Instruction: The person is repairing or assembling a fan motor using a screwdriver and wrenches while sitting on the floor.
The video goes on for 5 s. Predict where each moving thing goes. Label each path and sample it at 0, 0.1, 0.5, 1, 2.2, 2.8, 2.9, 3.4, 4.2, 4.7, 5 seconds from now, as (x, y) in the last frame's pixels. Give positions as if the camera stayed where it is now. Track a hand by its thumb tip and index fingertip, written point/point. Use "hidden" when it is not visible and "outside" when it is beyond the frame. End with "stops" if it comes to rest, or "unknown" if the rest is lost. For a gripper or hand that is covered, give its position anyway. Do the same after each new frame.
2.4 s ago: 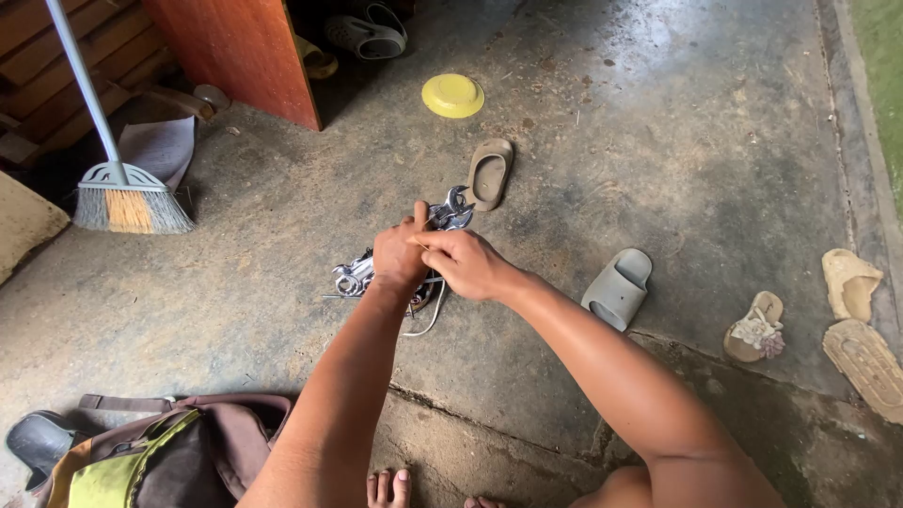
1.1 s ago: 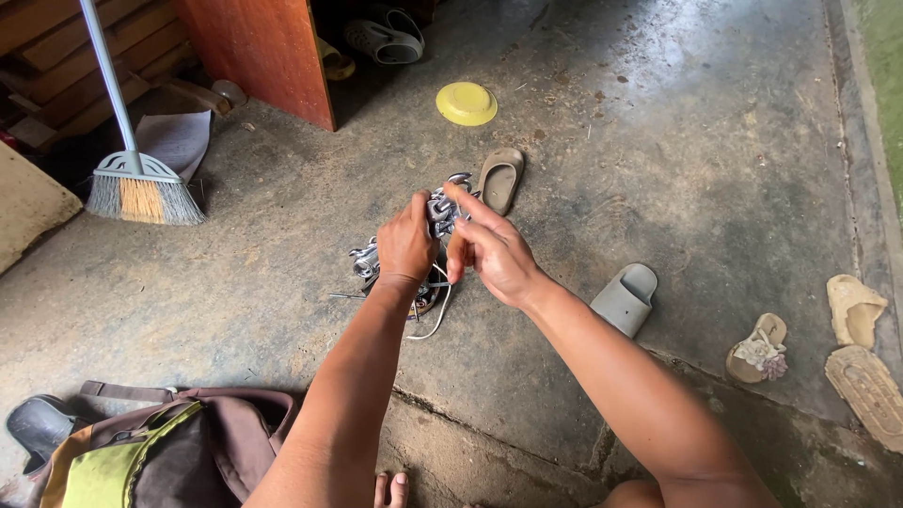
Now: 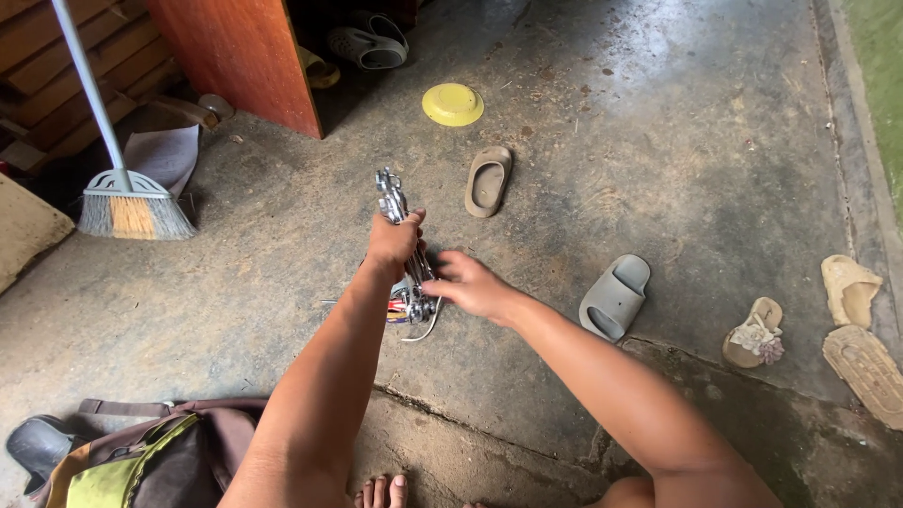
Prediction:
bundle of steel wrenches: (406, 243) (408, 242) (448, 236) (463, 236) (435, 233) (372, 220) (377, 219) (441, 209) (439, 246) (431, 265) (425, 256)
tan rubber band: hidden hidden hidden (457, 220) (441, 220) (427, 230) (430, 225) (458, 217) (495, 235) (459, 263) (468, 242)
left hand: (424, 209)/(410, 220) (427, 206)/(405, 218) (464, 213)/(436, 210) (494, 248)/(504, 235) (452, 245)/(449, 254) (395, 226)/(389, 230) (403, 219)/(398, 221) (469, 227)/(475, 202) (430, 268)/(441, 246) (428, 278)/(443, 252) (420, 256)/(432, 240)
right hand: (425, 286)/(438, 258) (418, 294)/(427, 264) (446, 270)/(450, 269) (466, 268)/(467, 267) (445, 234)/(450, 232) (492, 235)/(485, 249) (496, 221)/(491, 236) (506, 202)/(476, 200) (559, 160)/(499, 181) (491, 208)/(469, 221) (493, 219)/(479, 224)

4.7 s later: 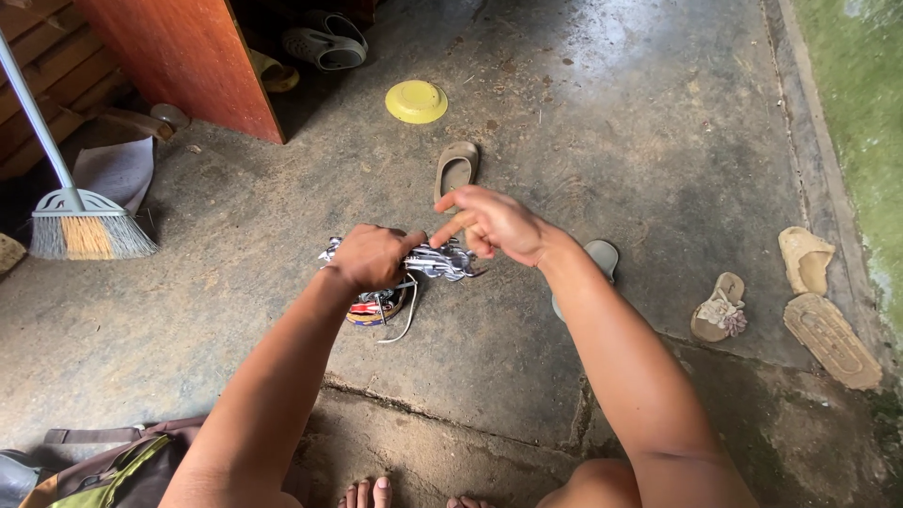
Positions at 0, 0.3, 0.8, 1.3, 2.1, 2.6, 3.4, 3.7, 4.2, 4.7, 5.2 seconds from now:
bundle of steel wrenches: (406, 257) (400, 248) (401, 243) (393, 245) (379, 230) (376, 223) (388, 231) (397, 226) (463, 251) (419, 258) (376, 291)
tan rubber band: (430, 251) (439, 230) (431, 209) (434, 235) (415, 232) (399, 242) (392, 233) (397, 210) (463, 236) (421, 256) (374, 279)
left hand: (405, 270)/(418, 243) (395, 249)/(405, 232) (396, 239)/(409, 217) (390, 245)/(399, 228) (372, 237)/(373, 216) (368, 229)/(369, 207) (403, 237)/(393, 223) (412, 221)/(393, 214) (404, 202)/(404, 210) (436, 240)/(433, 242) (288, 231)/(291, 244)
right hand: (457, 194)/(438, 208) (461, 205)/(448, 211) (501, 162)/(474, 174) (452, 239)/(452, 245) (441, 264)/(442, 249) (422, 290)/(411, 267) (411, 287)/(408, 244) (410, 278)/(431, 244) (442, 274)/(441, 260) (408, 270)/(399, 275) (361, 310)/(364, 307)

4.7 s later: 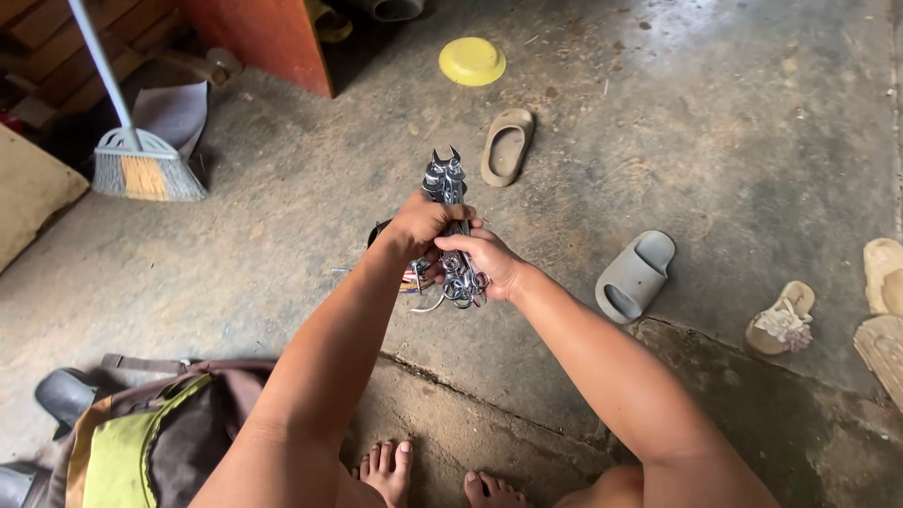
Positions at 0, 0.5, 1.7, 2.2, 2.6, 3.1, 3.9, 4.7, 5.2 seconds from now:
bundle of steel wrenches: (453, 230) (406, 260) (268, 382) (266, 368) (311, 372) (270, 347) hidden (217, 345) (217, 345)
tan rubber band: (455, 227) (404, 247) (262, 378) (269, 371) (297, 364) hidden hidden hidden hidden
brown and green backpack: (169, 437) (169, 437) (184, 465) (135, 404) (222, 358) (212, 346) (267, 372) (246, 359) (234, 352)
left hand: (472, 213)/(469, 214) (321, 191)/(323, 204) (15, 445)/(23, 449) outside (120, 289)/(99, 303) (80, 297)/(64, 315) (180, 394)/(164, 390) unknown
right hand: (441, 241)/(431, 246) (390, 277)/(393, 275) (277, 408)/(282, 392) (280, 386)/(273, 363) (315, 390)/(323, 373) (259, 364)/(262, 348) (312, 382)/(301, 377) (398, 305)/(400, 311) (385, 292)/(387, 299)

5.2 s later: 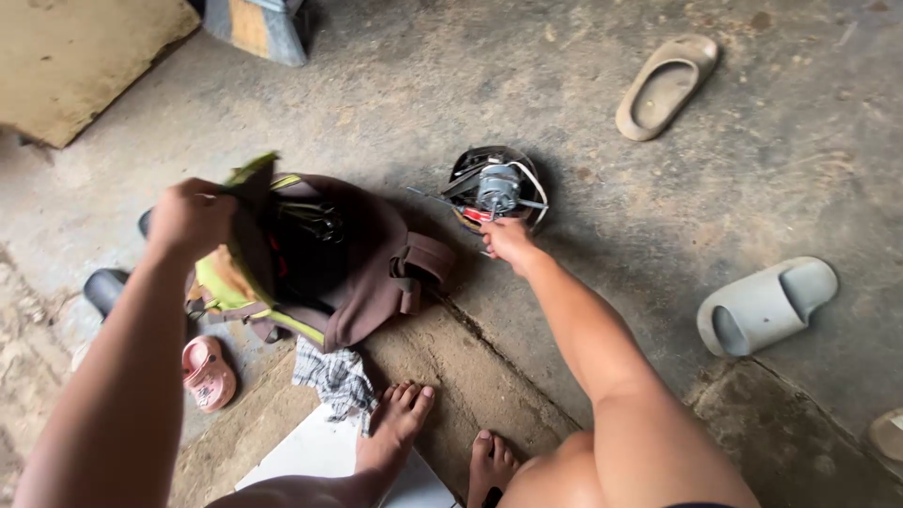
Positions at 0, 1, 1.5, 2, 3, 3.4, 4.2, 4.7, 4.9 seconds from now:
grey fan motor: (498, 188) (388, 145) (344, 116) (397, 105) (426, 110) (460, 129) (376, 125) (320, 112) (335, 110)
left hand: (224, 199)/(217, 194) (421, 152)/(398, 152) (376, 115)/(364, 116) (422, 106)/(414, 104) (451, 145)/(439, 99) (484, 180)/(464, 119) (404, 121)/(405, 132) (339, 99)/(344, 124) (351, 105)/(355, 128)
right hand: (482, 225)/(482, 234) (413, 239)/(426, 246) (436, 192)/(425, 211) (453, 195)/(455, 197) (463, 209)/(460, 214) (477, 224)/(481, 214) (552, 256)/(558, 228) (520, 258)/(523, 238) (498, 235)/(497, 212)

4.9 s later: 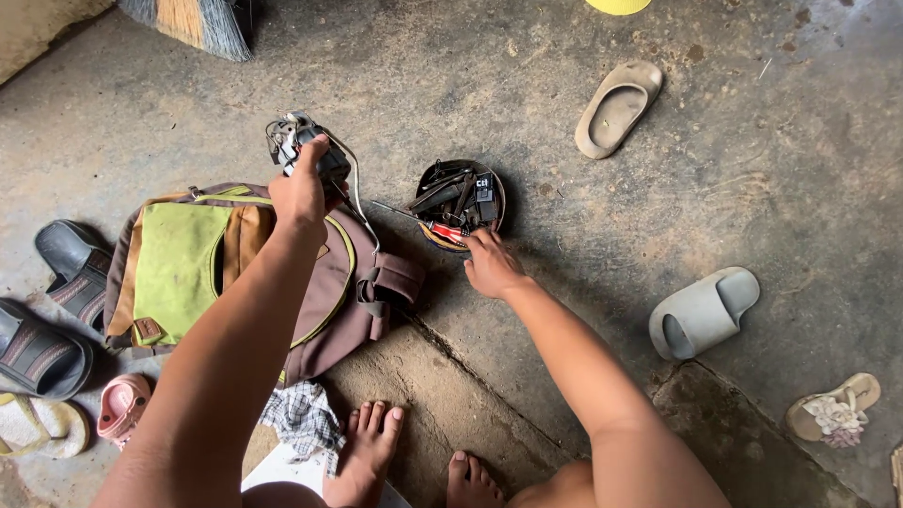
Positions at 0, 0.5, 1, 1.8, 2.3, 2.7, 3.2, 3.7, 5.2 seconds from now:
grey fan motor: (309, 150) (324, 156) (331, 144) (396, 149) (435, 162) (439, 175) (434, 163) (453, 165) (486, 210)
red striped screwdriver handle: (446, 233) (450, 235) (451, 232) (452, 224) (461, 260) (445, 284) (429, 281) (457, 325) (579, 226)
metal screwdriver shaft: (395, 210) (400, 224) (405, 238) (518, 158) (540, 201) (565, 174) (513, 284) (486, 307) (592, 192)
left hand: (320, 139)/(319, 159) (337, 147)/(339, 162) (334, 130)/(354, 151) (390, 138)/(411, 149) (425, 157)/(442, 172) (422, 168)/(452, 186) (421, 156)/(441, 182) (449, 164)/(448, 190) (470, 195)/(449, 204)
right hand: (467, 262)/(464, 238) (452, 246)/(459, 228) (440, 252)/(427, 221) (497, 167)/(493, 163) (512, 197)/(511, 195) (543, 190)/(533, 182) (520, 260)/(523, 249) (499, 280)/(511, 279) (573, 225)/(588, 234)

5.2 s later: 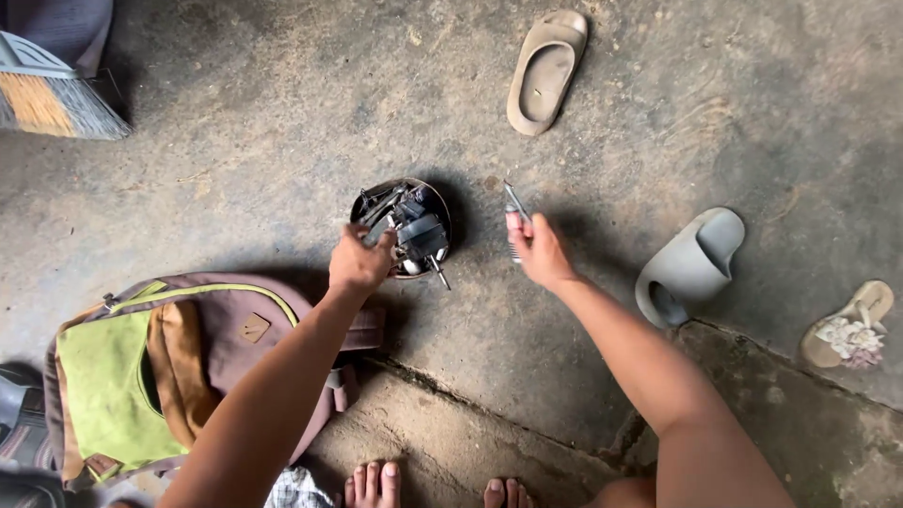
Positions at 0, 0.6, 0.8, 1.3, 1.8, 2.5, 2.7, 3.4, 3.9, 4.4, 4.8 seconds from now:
red striped screwdriver handle: (516, 234) (384, 257) (376, 265) (390, 264) (402, 277) (404, 293) (408, 292) (368, 288) (387, 299) (401, 307) (408, 315)
metal screwdriver shaft: (516, 202) (444, 268) (446, 297) (434, 298) (442, 308) (442, 318) (455, 323) (444, 366) (445, 362) (454, 371) (454, 376)
left hand: (395, 232)/(378, 243) (387, 276)/(394, 244) (372, 278)/(385, 253) (377, 277)/(387, 252) (388, 293)/(397, 283) (396, 298)/(382, 297) (406, 303)/(389, 296) (398, 294)/(369, 282) (412, 306)/(384, 293) (416, 307)/(394, 298) (415, 316)/(406, 303)
right hand: (514, 230)/(532, 233) (472, 280)/(483, 292) (475, 308)/(484, 313) (456, 313)/(482, 312) (460, 322)/(492, 321) (465, 327)/(476, 340) (476, 335)/(486, 329) (474, 380)/(473, 361) (470, 376)/(473, 362) (484, 388)/(482, 371) (492, 396)/(489, 382)

